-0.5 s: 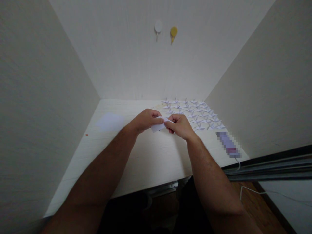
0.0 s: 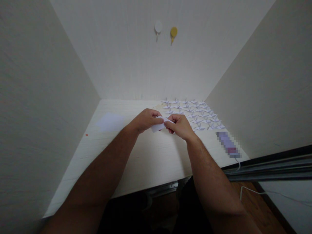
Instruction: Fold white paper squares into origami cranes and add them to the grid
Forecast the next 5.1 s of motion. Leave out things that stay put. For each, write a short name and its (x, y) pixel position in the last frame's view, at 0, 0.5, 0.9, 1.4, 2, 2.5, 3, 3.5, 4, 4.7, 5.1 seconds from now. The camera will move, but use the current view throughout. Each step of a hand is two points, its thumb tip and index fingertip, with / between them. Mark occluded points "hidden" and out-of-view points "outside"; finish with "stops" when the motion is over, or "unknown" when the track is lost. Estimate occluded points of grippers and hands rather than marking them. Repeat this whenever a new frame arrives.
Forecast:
white folded paper square: (160, 125) (160, 124) (159, 124) (158, 124) (158, 125) (159, 127) (158, 126) (158, 126) (158, 125) (158, 124) (159, 136)
left hand: (164, 121)/(162, 123) (164, 121)/(162, 123) (164, 121)/(164, 120) (162, 121)/(161, 122) (162, 123)/(160, 124) (163, 122)/(162, 122) (161, 122)/(160, 123) (160, 121)/(158, 123) (159, 120)/(157, 121) (160, 119)/(158, 119) (163, 130)/(162, 130)
right hand: (165, 123)/(167, 126) (165, 123)/(167, 126) (164, 122)/(166, 126) (164, 122)/(165, 127) (164, 123)/(165, 127) (165, 123)/(167, 127) (164, 123)/(166, 128) (165, 124)/(168, 129) (165, 123)/(169, 128) (167, 122)/(171, 127) (165, 129)/(167, 133)

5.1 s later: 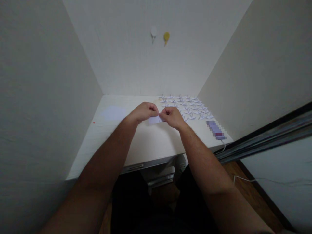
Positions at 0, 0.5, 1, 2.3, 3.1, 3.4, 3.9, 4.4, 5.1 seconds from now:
white folded paper square: (156, 120) (157, 127) (147, 120) (144, 106) (145, 110) (145, 110) (145, 112) (147, 113) (148, 117)
left hand: (159, 115)/(158, 114) (160, 122)/(160, 121) (149, 115)/(148, 115) (142, 108)/(139, 108) (141, 110)/(139, 110) (141, 110)/(140, 111) (142, 111)/(141, 111) (144, 111)/(142, 112) (144, 115)/(144, 116)
right hand: (161, 114)/(162, 118) (163, 121)/(165, 125) (161, 118)/(163, 123) (152, 112)/(150, 111) (155, 109)/(155, 109) (155, 109)/(155, 109) (155, 109)/(155, 109) (153, 109)/(152, 109) (150, 113)/(149, 115)

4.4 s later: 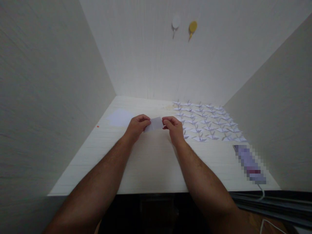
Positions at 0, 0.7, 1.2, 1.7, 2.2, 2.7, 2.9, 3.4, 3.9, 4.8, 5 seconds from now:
white folded paper square: (155, 124) (156, 129) (153, 131) (151, 131) (152, 131) (152, 131) (153, 131) (153, 130) stops
left hand: (152, 122)/(150, 122) (152, 126)/(152, 127) (152, 125)/(150, 127) (152, 124)/(149, 126) (154, 125)/(152, 128) (154, 126)/(152, 129) (154, 126)/(152, 128) (155, 128)/(151, 130) stops
right hand: (163, 121)/(163, 120) (160, 125)/(158, 127) (159, 127)/(155, 124) (157, 130)/(154, 127) (158, 130)/(155, 127) (157, 128)/(158, 131) (157, 129)/(158, 132) (157, 128)/(159, 131) stops

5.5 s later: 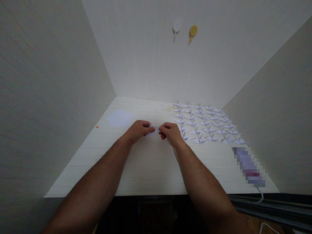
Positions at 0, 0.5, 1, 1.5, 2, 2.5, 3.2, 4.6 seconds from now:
left hand: (155, 130)/(149, 132) (156, 130)/(147, 132) (155, 131)/(147, 132) (154, 131)/(146, 132) (158, 133)/(149, 135) (159, 133)/(150, 136) (159, 135)/(153, 137) (157, 128)/(154, 130)

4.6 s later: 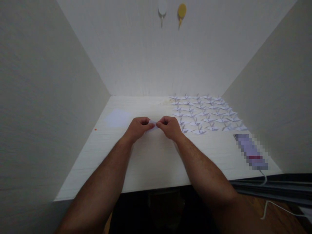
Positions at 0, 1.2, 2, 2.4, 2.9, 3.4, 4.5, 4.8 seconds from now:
left hand: (155, 124)/(152, 127) (153, 121)/(150, 121) (153, 121)/(150, 122) (153, 121)/(150, 121) (153, 120)/(150, 121) (154, 122)/(153, 122) (151, 120)/(151, 117) (153, 120)/(154, 119)
right hand: (157, 123)/(159, 126) (155, 123)/(157, 127) (155, 124)/(157, 127) (156, 124)/(157, 127) (154, 123)/(155, 127) (154, 125)/(157, 129) (156, 120)/(156, 126) (155, 122)/(155, 119)

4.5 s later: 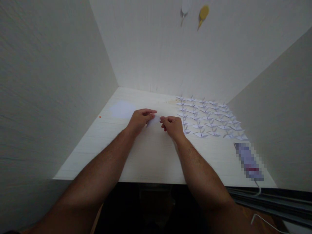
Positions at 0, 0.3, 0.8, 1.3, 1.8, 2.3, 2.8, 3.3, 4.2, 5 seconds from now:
white folded paper square: (156, 120) (156, 120) (156, 123) (157, 122) (158, 121) (161, 118) (162, 115) (163, 115) (160, 111) (159, 115)
left hand: (156, 115)/(156, 113) (158, 116)/(159, 115) (159, 124)/(161, 121) (160, 122)/(161, 121) (159, 120)/(160, 119) (158, 115)/(157, 114) (159, 117)/(157, 114) (161, 119)/(160, 114) (157, 112)/(154, 112) (160, 117)/(157, 118)
right hand: (161, 117)/(160, 123) (160, 118)/(159, 116) (160, 118)/(160, 116) (158, 119)/(159, 116) (160, 120)/(160, 114) (163, 121)/(159, 120) (160, 118)/(159, 117) (160, 118)/(159, 115) (161, 117)/(161, 114) (163, 115)/(165, 117)

